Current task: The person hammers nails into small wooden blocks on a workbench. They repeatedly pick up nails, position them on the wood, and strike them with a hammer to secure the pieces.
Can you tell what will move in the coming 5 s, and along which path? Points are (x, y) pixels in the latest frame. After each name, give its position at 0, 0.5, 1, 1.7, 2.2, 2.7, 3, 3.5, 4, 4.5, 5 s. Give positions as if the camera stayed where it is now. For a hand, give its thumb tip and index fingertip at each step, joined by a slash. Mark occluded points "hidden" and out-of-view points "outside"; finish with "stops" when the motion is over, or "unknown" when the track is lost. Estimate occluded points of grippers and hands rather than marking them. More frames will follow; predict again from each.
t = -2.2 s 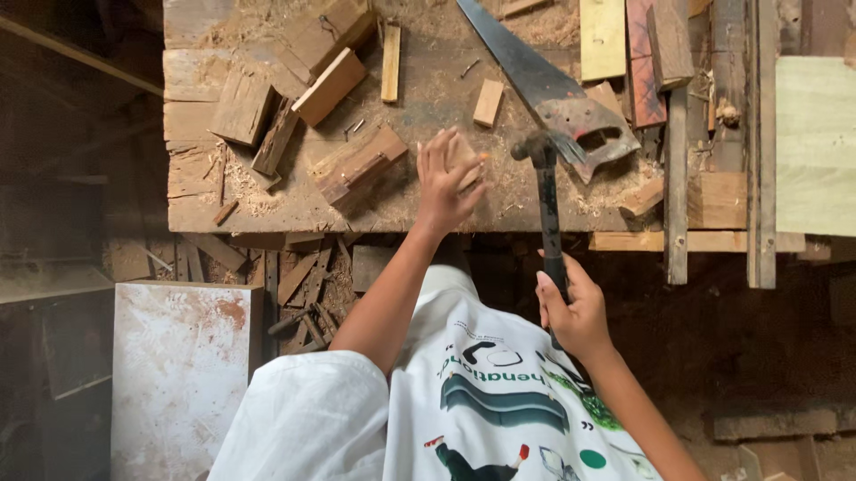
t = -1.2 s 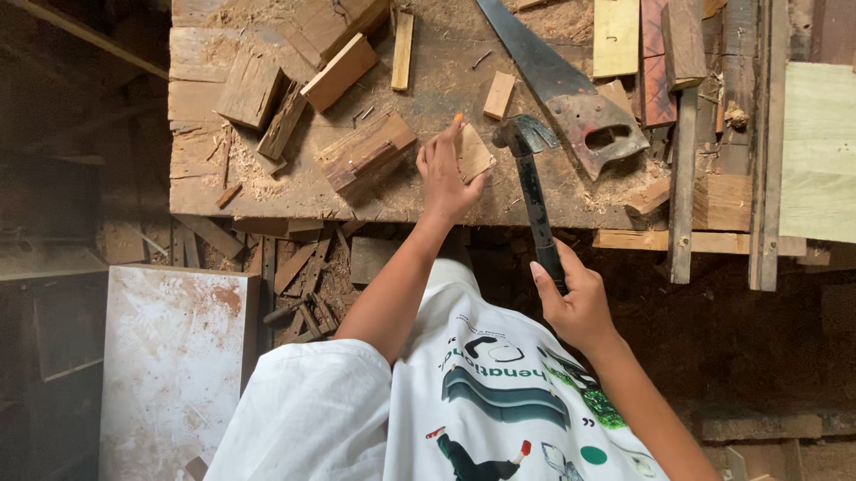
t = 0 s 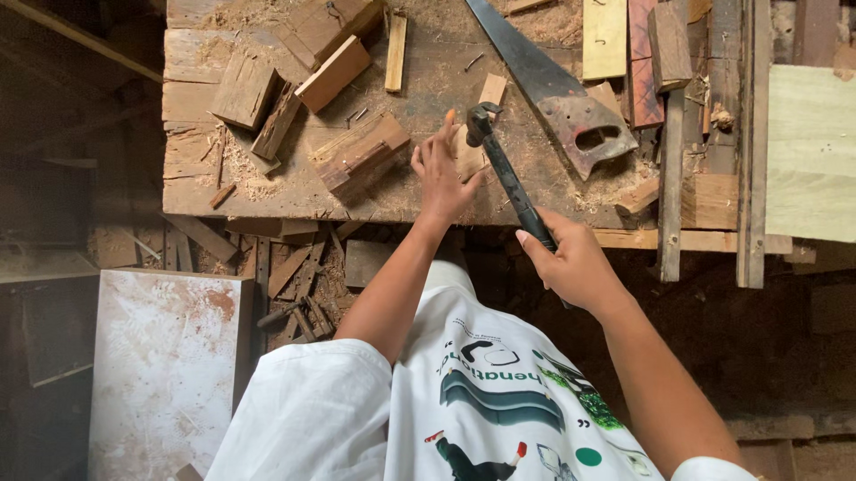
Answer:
black claw hammer: (516, 191) (517, 196) (517, 204) (530, 198) (532, 198) (536, 195) (522, 203) (515, 197) (514, 198) (516, 204) (516, 205)
right hand: (522, 240)/(519, 216) (524, 247)/(524, 224) (524, 255)/(520, 230) (537, 251)/(531, 230) (536, 251)/(528, 236) (536, 258)/(539, 230) (526, 261)/(525, 235) (521, 245)/(517, 220) (520, 250)/(517, 227) (521, 255)/(512, 235) (521, 257)/(513, 236)

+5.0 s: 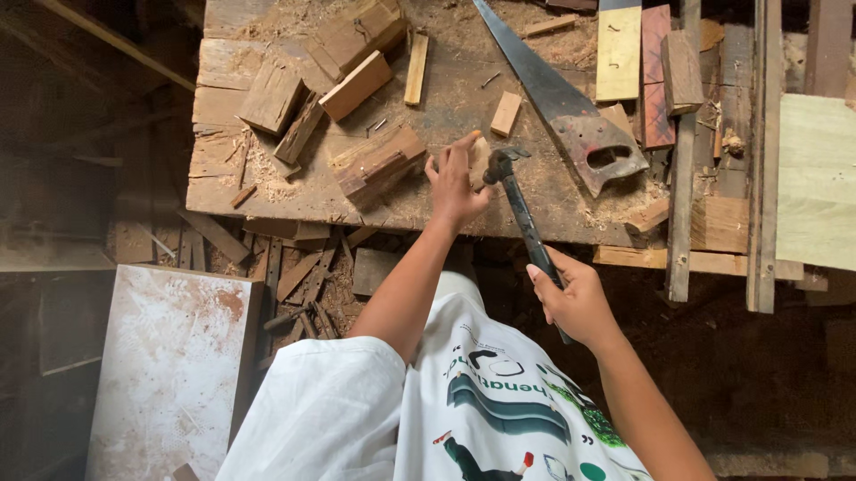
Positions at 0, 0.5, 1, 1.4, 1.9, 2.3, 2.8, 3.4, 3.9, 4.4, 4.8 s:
black claw hammer: (526, 222) (534, 214) (539, 206) (529, 217) (536, 206) (532, 214) (531, 219) (533, 225) (570, 240) (594, 252) (594, 269)
small flat square wooden piece: (479, 163) (481, 163) (482, 163) (477, 163) (482, 166) (480, 164) (480, 164) (484, 166) (530, 161) (527, 165) (551, 138)
left hand: (490, 191)/(475, 136) (492, 190)/(478, 136) (489, 189)/(475, 136) (489, 189)/(475, 136) (493, 190)/(477, 138) (490, 190)/(476, 139) (489, 191)/(477, 137) (493, 188)/(481, 137) (498, 197)/(483, 135) (523, 184)/(535, 143) (559, 147)/(536, 130)
right hand: (529, 272)/(522, 251) (536, 271)/(538, 245) (537, 262)/(533, 244) (532, 259)/(523, 253) (538, 254)/(532, 250) (533, 258)/(529, 255) (533, 265)/(526, 248) (530, 268)/(525, 268) (566, 281)/(558, 261) (585, 291)/(579, 273) (562, 299)/(566, 297)

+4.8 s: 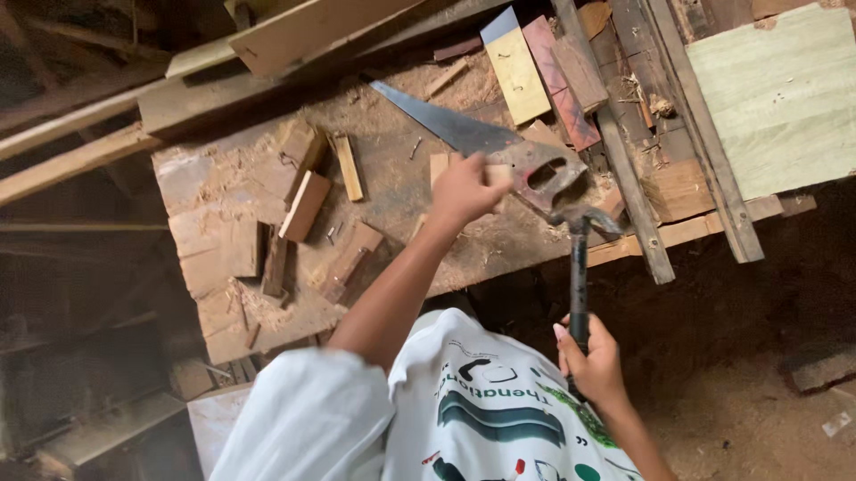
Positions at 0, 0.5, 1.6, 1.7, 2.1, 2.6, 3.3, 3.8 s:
black claw hammer: (578, 291) (514, 251) (488, 225) (488, 221) (489, 222) (526, 269) (521, 283) (515, 281)
small flat square wooden piece: (496, 178) (453, 252) stops
left hand: (506, 186)/(482, 171) (456, 224)/(415, 221) (433, 272)/(451, 234) (432, 272)/(451, 235) (452, 282)/(463, 238) stops
right hand: (557, 330)/(560, 325) (497, 291)/(510, 292) (465, 260)/(481, 255) (465, 261)/(480, 255) (467, 261)/(482, 256) (530, 306)/(536, 300) (533, 314)/(545, 330) (525, 315)/(537, 329)

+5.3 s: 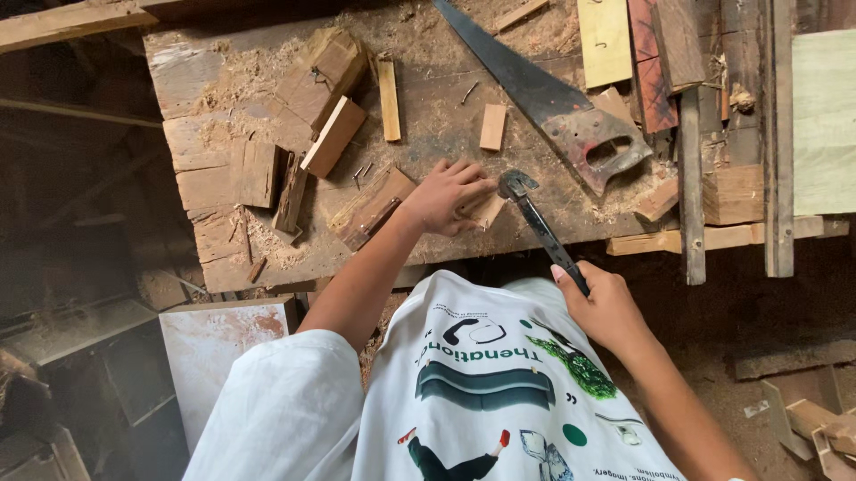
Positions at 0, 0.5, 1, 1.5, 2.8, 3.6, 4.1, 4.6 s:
black claw hammer: (547, 238) (561, 234) (554, 233) (554, 231) (549, 242) (562, 247) (544, 242) (540, 217)
right hand: (558, 273)/(568, 288) (563, 271)/(571, 297) (557, 272)/(563, 293) (559, 270)/(569, 291) (559, 281)/(566, 299) (562, 282)/(567, 290) (551, 273)/(561, 282) (548, 244)/(560, 263)

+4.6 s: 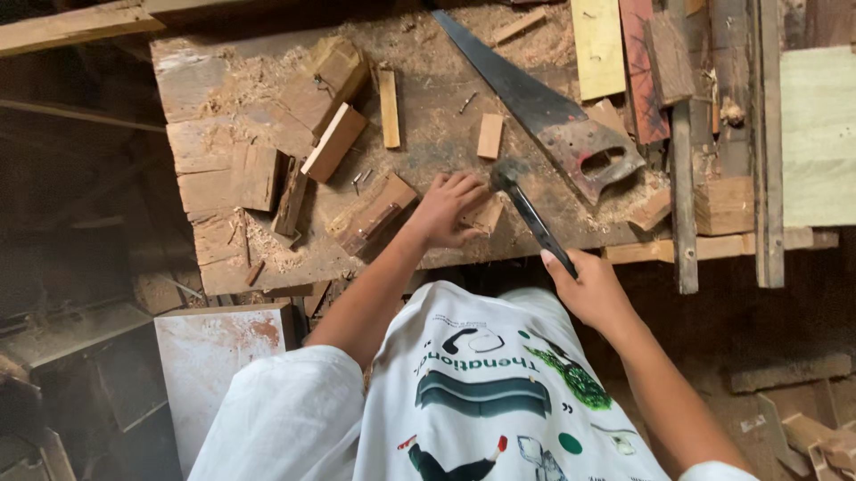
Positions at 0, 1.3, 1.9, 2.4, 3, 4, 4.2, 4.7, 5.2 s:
black claw hammer: (536, 227) (539, 242) (536, 246) (539, 243) stops
right hand: (545, 254)/(556, 273) (546, 276)/(559, 297) (540, 281)/(547, 298) (542, 276)/(548, 304) (540, 275)/(551, 300) (542, 283)/(548, 309) (547, 279)/(550, 305) (544, 285)/(549, 309) (550, 285)/(556, 301)

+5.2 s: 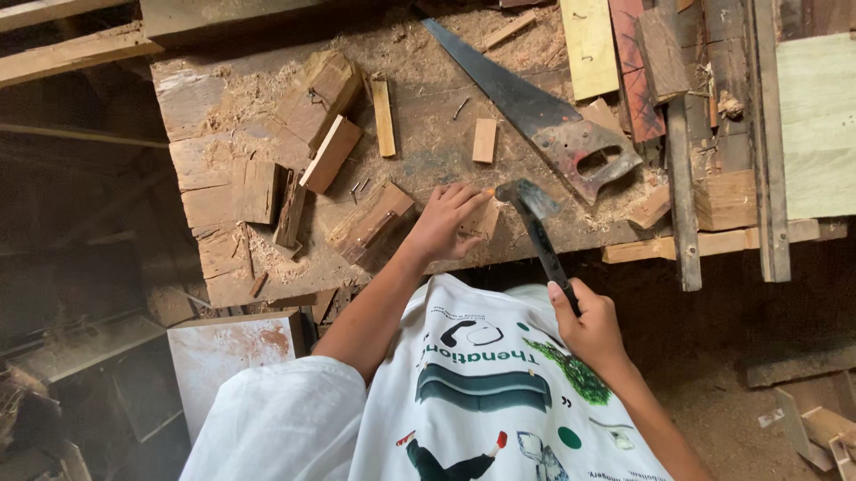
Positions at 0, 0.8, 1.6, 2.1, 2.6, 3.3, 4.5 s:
black claw hammer: (546, 250) (542, 249) (585, 238) (584, 239) (593, 225) (588, 203) (573, 230)
small flat square wooden piece: (481, 220) (482, 218) (482, 218) (480, 212) (465, 200) (521, 204) (496, 193)
left hand: (478, 242)/(490, 193) (478, 242)/(484, 191) (479, 240)/(471, 169) (482, 240)/(469, 174) (478, 224)/(450, 168) (518, 231)/(510, 184) (505, 205)/(496, 217)
right hand: (552, 289)/(559, 306) (547, 279)/(559, 289) (579, 272)/(578, 297) (583, 268)/(579, 296) (596, 249)/(591, 275) (600, 234)/(604, 253) (592, 253)/(603, 251)

